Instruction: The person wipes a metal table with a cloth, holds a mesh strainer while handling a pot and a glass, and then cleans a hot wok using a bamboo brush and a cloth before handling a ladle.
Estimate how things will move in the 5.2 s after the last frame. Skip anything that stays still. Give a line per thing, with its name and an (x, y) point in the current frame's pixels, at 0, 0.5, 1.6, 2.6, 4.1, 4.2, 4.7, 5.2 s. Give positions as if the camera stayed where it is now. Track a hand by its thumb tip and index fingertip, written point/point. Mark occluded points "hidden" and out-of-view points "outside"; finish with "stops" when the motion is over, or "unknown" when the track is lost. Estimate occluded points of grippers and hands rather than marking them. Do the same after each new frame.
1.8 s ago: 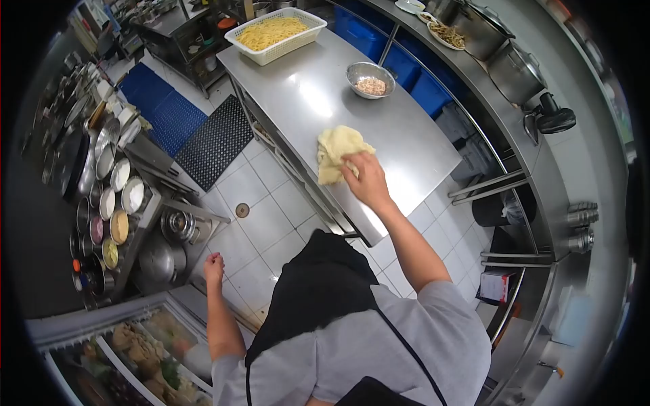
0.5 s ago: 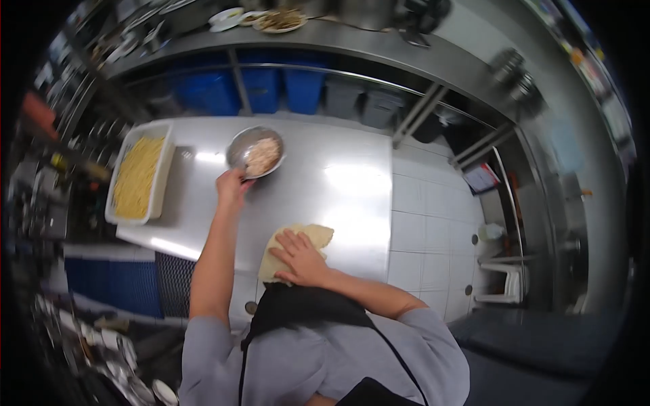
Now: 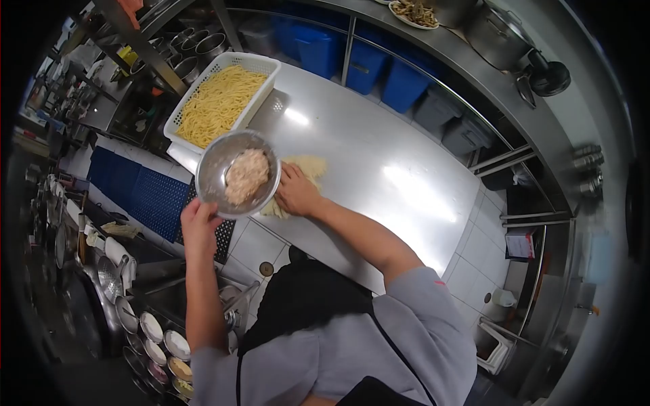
yellow wiping cloth: (295, 183) (378, 122) (408, 192) (471, 190) (310, 304) (360, 305) (433, 296) (184, 246)
steel bowl of minced meat: (238, 174) (263, 182) (310, 123) stops
left hand: (212, 203)/(215, 196) (236, 208)/(236, 201) (290, 144)/(293, 147) (261, 287)/(262, 287) (269, 331)/(269, 330) (267, 328)/(267, 327) (257, 299)/(258, 297) (244, 285)/(246, 284)
right hand: (278, 195)/(268, 180) (367, 118)/(371, 105) (387, 174)/(395, 162) (451, 173)/(462, 165) (338, 273)/(339, 257) (379, 284)/(384, 269) (445, 287)/(458, 282) (248, 221)/(248, 203)

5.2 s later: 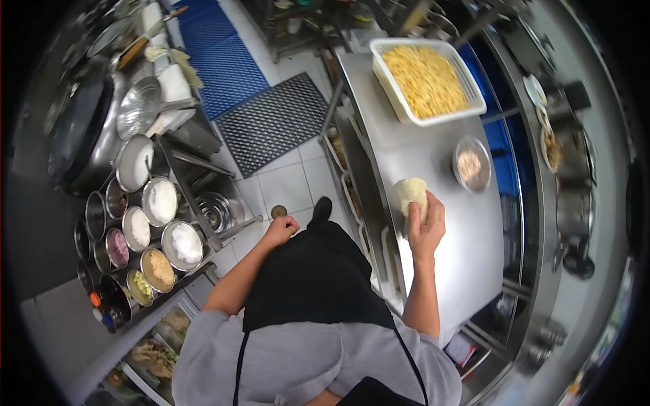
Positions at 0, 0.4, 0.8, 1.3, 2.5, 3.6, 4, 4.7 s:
yellow wiping cloth: (411, 197) (409, 167) hidden hidden hidden (415, 168) stops
left hand: (294, 229)/(296, 229) (273, 177)/(273, 178) (255, 90)/(253, 97) (213, 80)/(210, 91) (189, 38)/(192, 38) (111, 53)/(100, 61) (103, 64)/(105, 70) (100, 90)/(101, 95)
right hand: (415, 205)/(428, 193) (398, 148)/(406, 133) (340, 99)/(338, 87) (243, 40)/(245, 37) (198, 38)/(195, 43) (215, 22)/(216, 24) (224, 13)/(227, 13) (217, 17)/(220, 17)

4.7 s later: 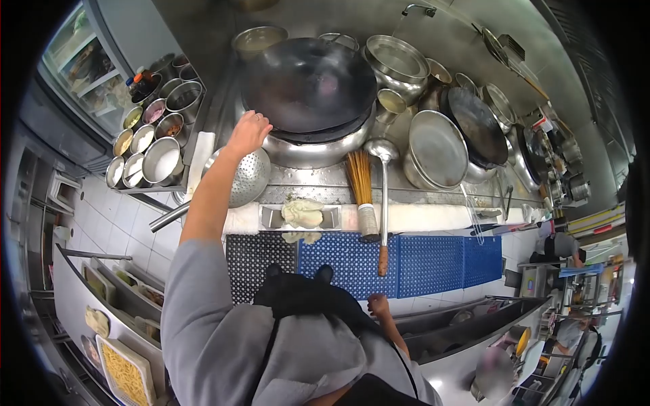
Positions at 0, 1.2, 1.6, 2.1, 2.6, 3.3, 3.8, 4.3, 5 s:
beige hand towel: (302, 236) (302, 236) (302, 236) (302, 236) (302, 236) (302, 236) (299, 237) (302, 249) (287, 254)
left hand: (270, 128)/(265, 128) (228, 325)/(226, 324) (233, 294)/(234, 291) (210, 325)/(209, 323) (208, 317)/(208, 315) (211, 306)/(211, 304) (203, 315)/(204, 312) (207, 304)/(209, 301) (260, 265)/(266, 264)
right hand: (368, 298)/(367, 301) (345, 261)/(345, 263) (316, 263)/(318, 264) (290, 275)/(292, 276) (305, 278)/(306, 280) (311, 289)/(310, 290) (304, 234)/(306, 233) (298, 254)/(301, 249) (275, 259)/(276, 264)

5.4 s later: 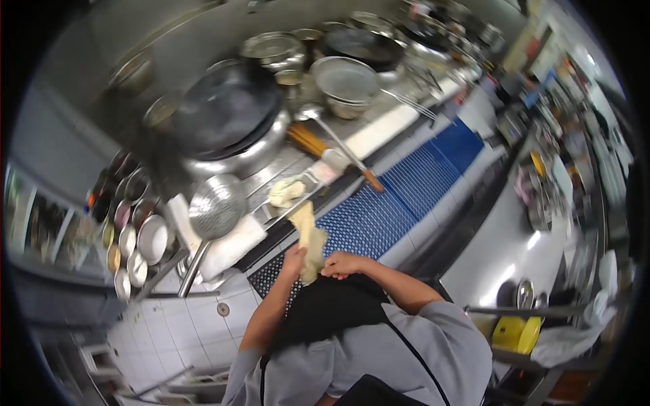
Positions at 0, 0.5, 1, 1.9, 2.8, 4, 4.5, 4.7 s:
beige hand towel: (309, 242) (286, 242) (297, 224) stops
left hand: (306, 248)/(310, 248) (293, 279)/(287, 281) (356, 238)/(359, 237) (364, 245)/(360, 246) (341, 245)/(333, 241) (375, 269)/(368, 274) (376, 264)/(371, 268) (379, 249)/(377, 254)
right hand: (321, 273)/(331, 276) (477, 206)/(479, 209) (474, 209)/(478, 213) (469, 207)/(474, 211) (463, 213)/(470, 213) (468, 208)/(469, 216) stops

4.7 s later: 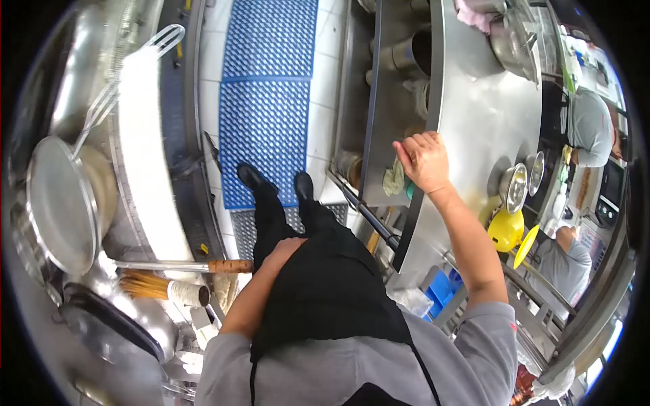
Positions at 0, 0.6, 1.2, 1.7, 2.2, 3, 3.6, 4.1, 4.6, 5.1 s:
steel ladle with wooden handle: (175, 266) (175, 266) (175, 266) (175, 266) (175, 266) (175, 266) (175, 266) (175, 266) (164, 270) (153, 282)
left hand: (308, 250)/(310, 245) (307, 276)/(309, 264) (294, 295)/(295, 298) (258, 356)/(256, 350) (167, 373)/(161, 374) (160, 372)/(157, 368) (296, 303)/(295, 299) (291, 300)/(286, 301) (244, 265)/(244, 256) (262, 249)/(255, 240)
right hand: (398, 144)/(410, 153) (399, 147)/(409, 149) (398, 149)/(409, 146) (394, 167)/(407, 160) (393, 169)/(406, 162) (395, 171)/(407, 163) (397, 167)/(406, 161) (395, 171)/(407, 165) (401, 169)/(411, 167) (402, 163)/(411, 165)

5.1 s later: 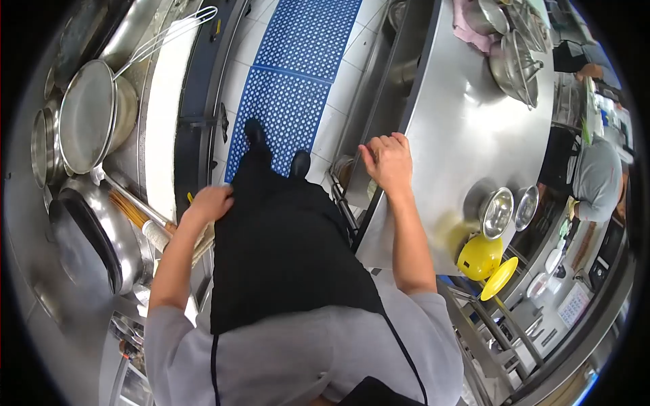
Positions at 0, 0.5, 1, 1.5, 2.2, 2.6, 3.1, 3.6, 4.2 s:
clear drinking glass: hidden hidden (411, 143) (411, 143) (412, 154) (364, 86) (306, 38) (255, 40) (246, 26)
steel pot of broth: hidden (423, 65) (423, 65) (423, 65) (423, 65) (423, 65) (423, 65) (418, 66) (378, 50)
left hand: (231, 201)/(229, 193) (281, 151)/(281, 145) (270, 139)/(273, 133) (273, 145)/(271, 137) (272, 138)/(272, 129) (322, 93)/(329, 76) (315, 61)/(307, 33) (267, 61)/(253, 36) (259, 45)/(242, 26)
right hand: (364, 147)/(374, 151) (368, 145)/(375, 149) (373, 155)/(372, 144) (381, 134)/(395, 152) (413, 150)/(416, 168) (347, 91)/(375, 96) (339, 39)/(345, 39) (425, 83)/(422, 84) (384, 71)/(385, 71)

